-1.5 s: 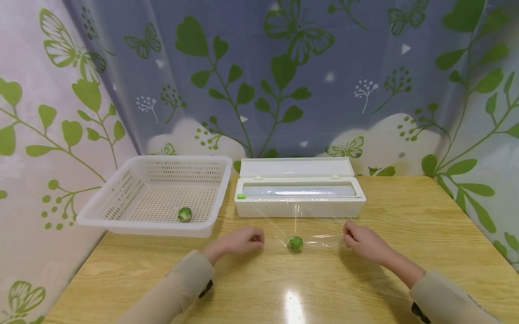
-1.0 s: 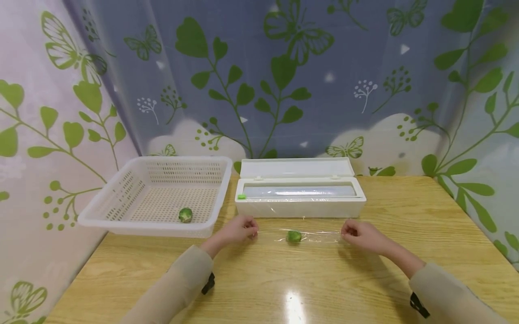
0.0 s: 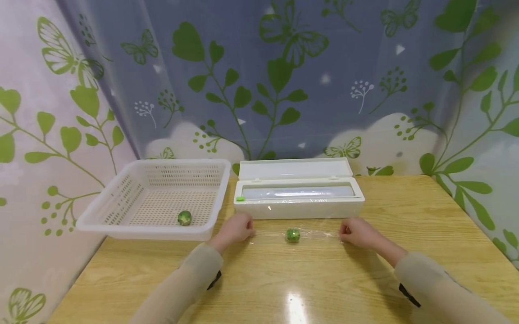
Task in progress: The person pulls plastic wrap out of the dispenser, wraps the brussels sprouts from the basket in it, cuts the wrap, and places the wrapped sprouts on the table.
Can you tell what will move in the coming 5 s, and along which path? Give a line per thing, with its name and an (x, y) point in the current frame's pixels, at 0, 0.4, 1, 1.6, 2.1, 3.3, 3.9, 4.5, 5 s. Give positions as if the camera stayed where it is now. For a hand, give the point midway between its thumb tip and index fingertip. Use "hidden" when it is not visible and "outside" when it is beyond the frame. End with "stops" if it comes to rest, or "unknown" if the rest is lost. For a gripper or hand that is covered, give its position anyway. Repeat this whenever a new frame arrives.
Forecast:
left hand: (254, 229) (253, 226) (251, 231) (250, 233) (250, 234) (247, 234) (263, 229) (269, 218) (289, 233)
right hand: (336, 233) (337, 234) (339, 235) (343, 237) (342, 238) (342, 237) (330, 232) (297, 237) (294, 236)

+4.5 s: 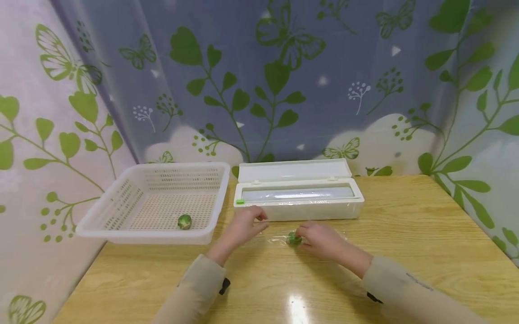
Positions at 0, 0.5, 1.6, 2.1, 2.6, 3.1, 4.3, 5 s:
brussels sprout: (294, 238) (294, 236) (292, 229) stops
left hand: (269, 220) (289, 234) (290, 229) (286, 226) (281, 225) (276, 224) (263, 228) (255, 226)
right hand: (298, 239) (294, 237) (292, 228) (294, 228) (300, 224) (305, 220) (313, 226) (334, 223)

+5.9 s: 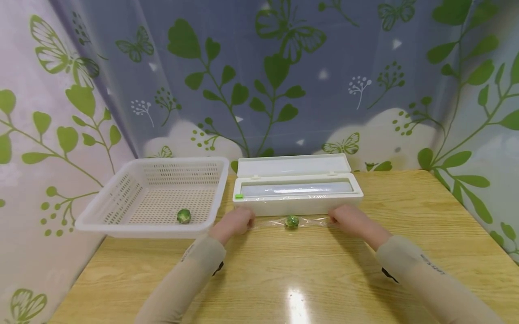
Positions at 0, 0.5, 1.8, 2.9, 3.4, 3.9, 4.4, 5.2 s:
green slide cutter: (239, 196) (239, 196) (239, 196) (239, 196) (238, 198) (238, 198) (240, 196) (253, 198)
left hand: (250, 223) (248, 226) (247, 192) stops
right hand: (333, 219) (334, 220) (308, 217) (244, 195) (238, 197) (237, 194) (243, 195) (256, 197)

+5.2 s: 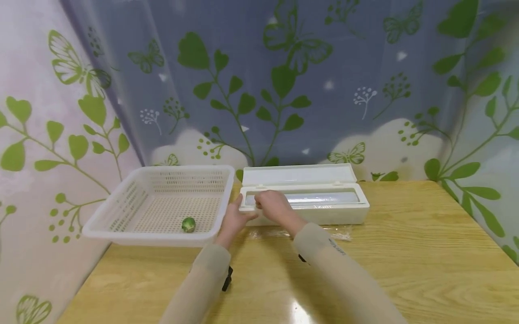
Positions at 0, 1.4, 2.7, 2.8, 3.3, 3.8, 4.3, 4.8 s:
green slide cutter: (258, 206) (269, 205) (294, 204) (295, 204) (299, 204) (302, 204) (305, 204) (317, 203)
right hand: (261, 205) (272, 204) (294, 204) (295, 203) (299, 204) (300, 203) (302, 203) (313, 202)

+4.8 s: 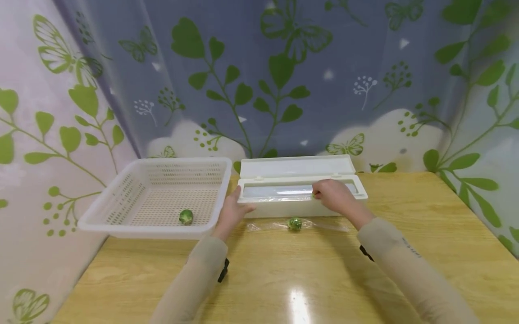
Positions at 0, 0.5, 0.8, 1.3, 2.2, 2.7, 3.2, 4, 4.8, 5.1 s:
green slide cutter: (315, 195) (332, 194) (333, 194) (344, 194) (355, 194) (356, 193) (361, 194) (361, 193) hidden hidden
right hand: (311, 195) (326, 194) (328, 195) (338, 195) (350, 194) (351, 193) (358, 194) (360, 192) (348, 193) (340, 199)

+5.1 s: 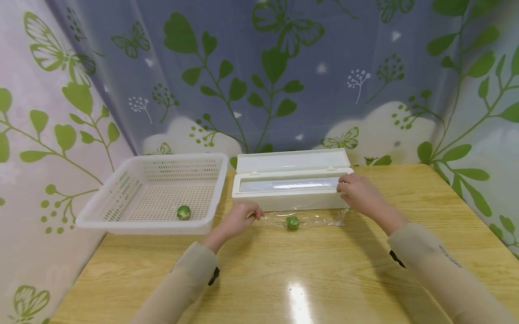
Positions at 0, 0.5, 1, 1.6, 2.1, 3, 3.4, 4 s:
brussels sprout: (292, 222) (291, 223) (292, 222) (292, 222) (292, 222) (291, 222) (290, 222) (292, 204)
clear plastic wrap sheet: (298, 220) (297, 220) (296, 221) (295, 221) (295, 222) (291, 222) (290, 222) (291, 204)
left hand: (257, 214) (257, 214) (256, 222) (257, 225) (270, 215) (288, 223) (286, 222) (281, 203)
right hand: (335, 193) (339, 210) (335, 217) (334, 220) (317, 214) (290, 221) (291, 221) (294, 204)

